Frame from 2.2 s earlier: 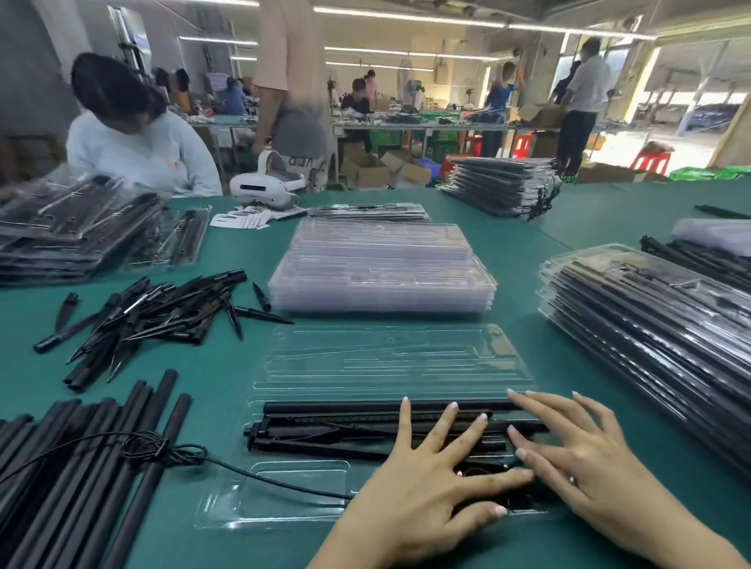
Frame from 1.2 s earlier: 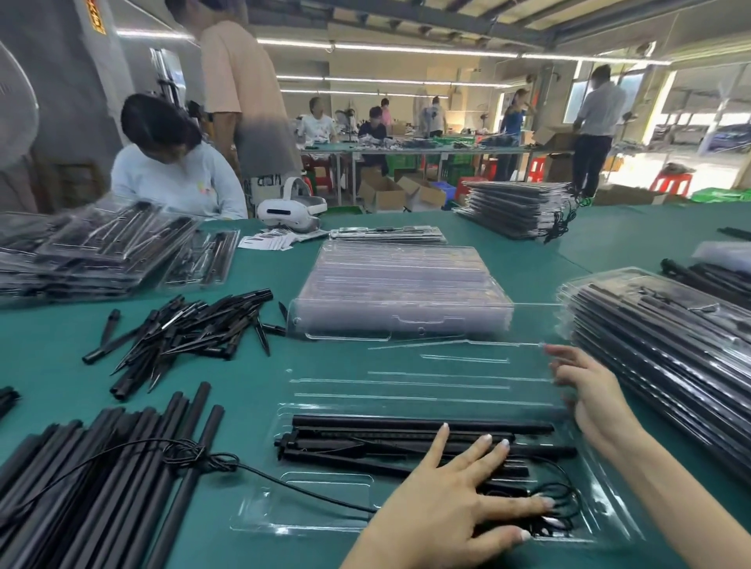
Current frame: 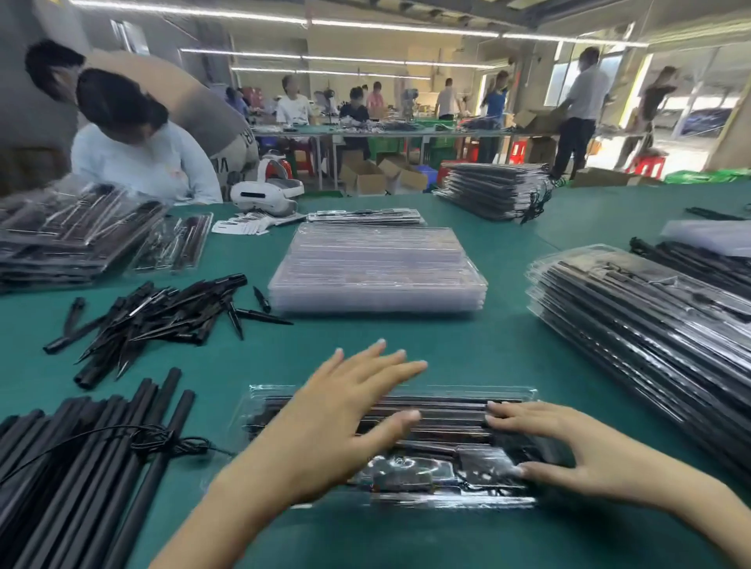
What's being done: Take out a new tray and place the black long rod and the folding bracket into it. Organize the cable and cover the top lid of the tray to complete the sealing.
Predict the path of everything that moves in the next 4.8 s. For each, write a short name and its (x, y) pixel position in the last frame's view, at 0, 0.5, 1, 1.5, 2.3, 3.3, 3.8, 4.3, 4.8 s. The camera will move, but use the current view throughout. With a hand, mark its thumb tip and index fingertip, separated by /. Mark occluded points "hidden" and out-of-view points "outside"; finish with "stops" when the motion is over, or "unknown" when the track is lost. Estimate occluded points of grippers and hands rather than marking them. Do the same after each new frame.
left hand: (421, 413)/(439, 359) (386, 447)/(392, 390) (444, 426)/(438, 372) (448, 427)/(456, 379) (465, 448)/(458, 381) (462, 504)/(487, 465) (458, 496)/(485, 467) (460, 481)/(482, 457) (462, 480)/(482, 455)
right hand: (511, 474)/(481, 416) (459, 449)/(431, 389) (451, 431)/(432, 383) (561, 468)/(562, 451) (552, 474)/(559, 481) (524, 501)/(513, 502) (504, 527)/(482, 499) (508, 509)/(499, 503) (490, 535)/(480, 507)

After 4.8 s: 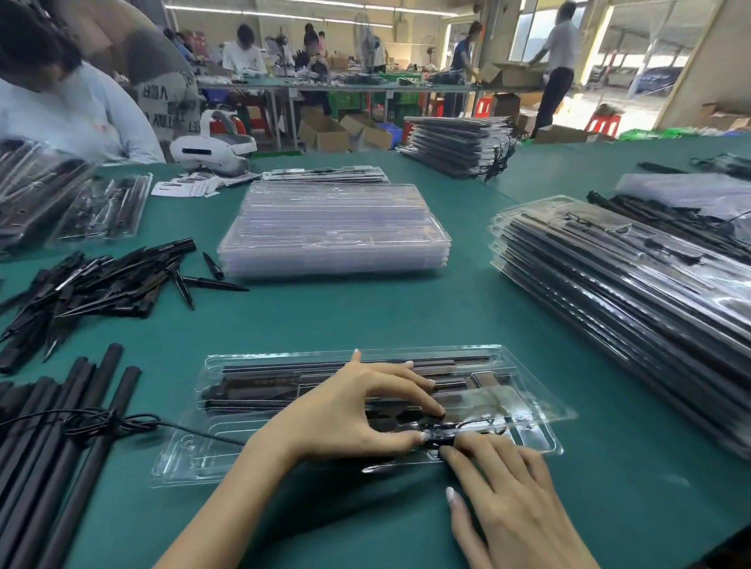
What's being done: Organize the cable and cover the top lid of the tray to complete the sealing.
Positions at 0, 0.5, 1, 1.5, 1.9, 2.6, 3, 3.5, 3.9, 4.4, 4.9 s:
left hand: (426, 432)/(446, 407) (424, 464)/(443, 428) (432, 448)/(438, 432) (436, 437)/(468, 398) (440, 440)/(465, 392) (437, 433)/(462, 385) stops
right hand: (453, 481)/(444, 455) (488, 501)/(458, 482) (539, 445)/(530, 413) (529, 417)/(539, 452) (515, 411)/(528, 436) (512, 396)/(534, 428) (508, 398)/(525, 424) (509, 398)/(511, 414) (509, 399)/(515, 419) (504, 405)/(526, 422) (509, 397)/(522, 413)

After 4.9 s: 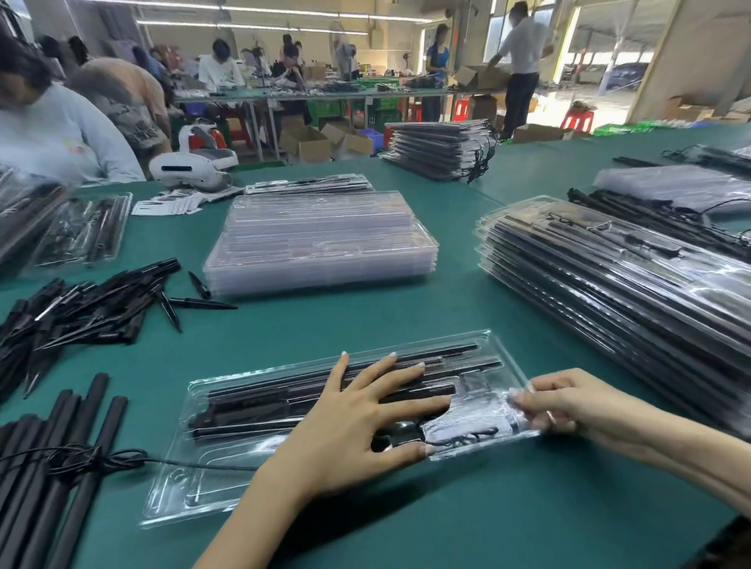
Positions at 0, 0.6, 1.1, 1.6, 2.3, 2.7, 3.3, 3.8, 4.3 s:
clear clamshell tray with black rods: (345, 421) (342, 418) (352, 417) (354, 417) (350, 379) (343, 380) (346, 377) (355, 390) (346, 390)
black bundled USB cable: (92, 461) (92, 461) (92, 461) (92, 461) (60, 461) (46, 508) (103, 511) outside outside
left hand: (433, 444)/(454, 394) (497, 471)/(506, 371) (484, 448)/(491, 363) (488, 451)/(497, 377) (168, 414)/(162, 413) (158, 458)/(164, 481) (208, 429)/(174, 447) (225, 488)/(222, 483) (219, 456)/(203, 473)
right hand: (503, 400)/(517, 416) (505, 415)/(528, 433) (510, 424)/(535, 446) (500, 417)/(530, 443) (495, 353)/(483, 357) (470, 368)/(456, 363) (432, 374)/(449, 356) (230, 497)/(227, 522) (204, 459)/(197, 494)

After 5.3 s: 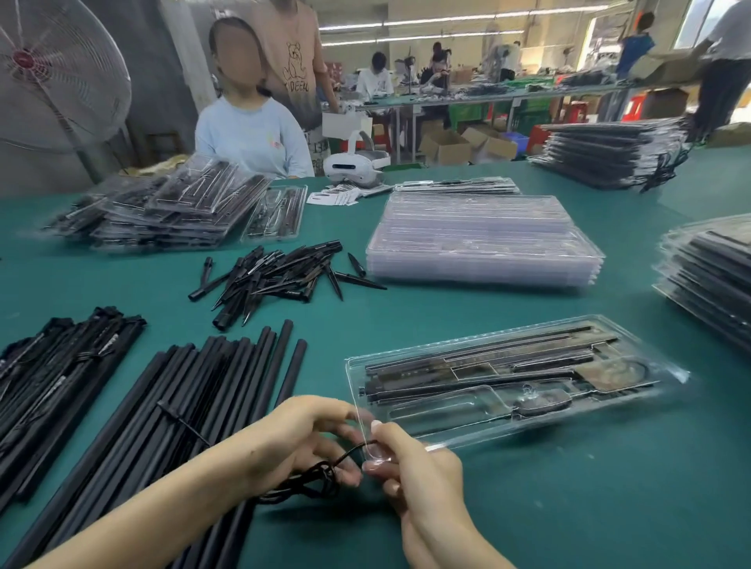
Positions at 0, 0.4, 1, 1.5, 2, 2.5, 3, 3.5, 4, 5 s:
clear clamshell tray with black rods: (505, 384) (503, 388) (506, 392) (516, 394) (515, 401) (521, 403) (521, 406) (490, 398) (514, 439) (493, 419)
black bundled USB cable: (303, 481) (300, 476) (303, 491) (306, 486) (310, 504) (301, 508) (297, 511) (263, 476) hidden hidden
left hand: (354, 420)/(377, 431) (369, 434)/(367, 427) (364, 445)/(363, 418) (367, 436)/(367, 413) (370, 443)/(364, 427) (384, 444)/(364, 426) (372, 454)/(377, 439) (353, 437)/(343, 420) (405, 377)/(366, 404) (499, 401)/(436, 369)
right hand: (366, 433)/(366, 449) (363, 423)/(358, 448) (365, 449)/(383, 458) (369, 429)/(371, 453) (370, 444)/(378, 472) (409, 438)/(413, 451) (403, 442)/(409, 452) (498, 425)/(476, 436) (538, 435)/(542, 438) (511, 405)/(520, 410)

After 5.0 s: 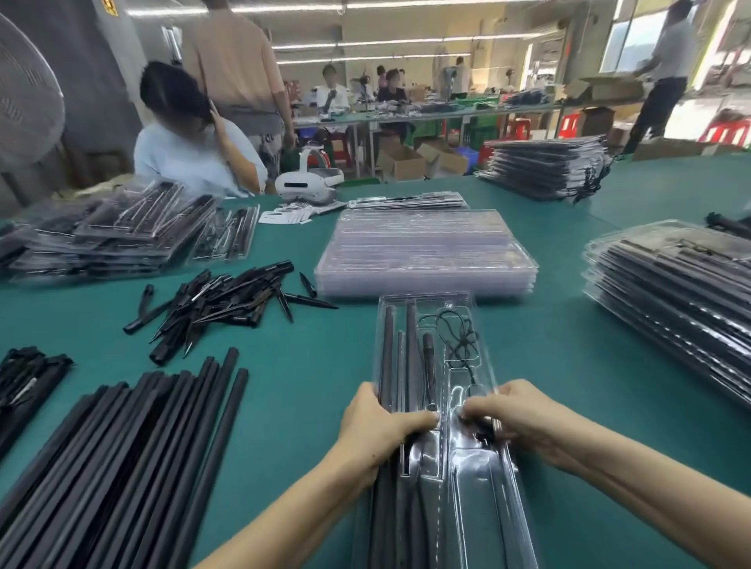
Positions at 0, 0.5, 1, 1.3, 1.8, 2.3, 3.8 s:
clear clamshell tray with black rods: (440, 434) (436, 427) (431, 428) (414, 426) (420, 434) (419, 444) (412, 433)
left hand: (444, 417)/(386, 388) (441, 421)/(393, 398) (431, 422)/(371, 394) (415, 419)/(367, 404) (423, 427)/(362, 402) (416, 429)/(355, 398) (392, 414)/(368, 402)
right hand: (456, 419)/(464, 423) (449, 416)/(453, 418) (450, 428)/(450, 423) (430, 422)/(438, 417) (435, 425)/(434, 411) (452, 359)/(449, 379) (435, 343)/(437, 370)

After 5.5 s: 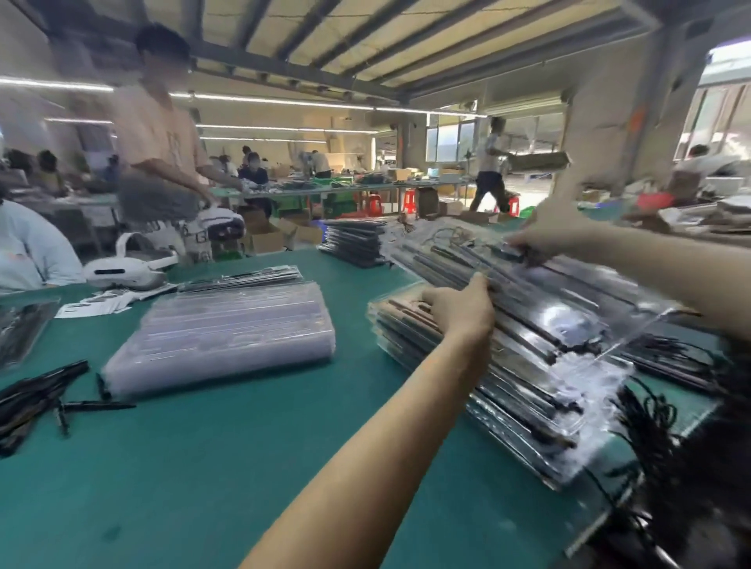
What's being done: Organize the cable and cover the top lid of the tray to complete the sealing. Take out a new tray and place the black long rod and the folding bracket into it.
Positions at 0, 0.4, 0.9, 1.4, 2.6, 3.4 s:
clear clamshell tray with black rods: (528, 287) (491, 350) (399, 297) (399, 297) (399, 297) hidden
empty clear clamshell tray: (229, 319) (229, 319) (229, 319) (237, 321) (198, 258) (250, 400)
left hand: (489, 282)/(454, 293) (479, 327)/(415, 333) (378, 339)/(338, 335) (192, 380)/(173, 343) (166, 407)/(170, 350) outside
right hand: (510, 243)/(516, 252) (506, 299)/(508, 306) (391, 280)/(388, 268) (192, 349)/(202, 348) (175, 244)/(187, 253) (188, 450)/(208, 461)

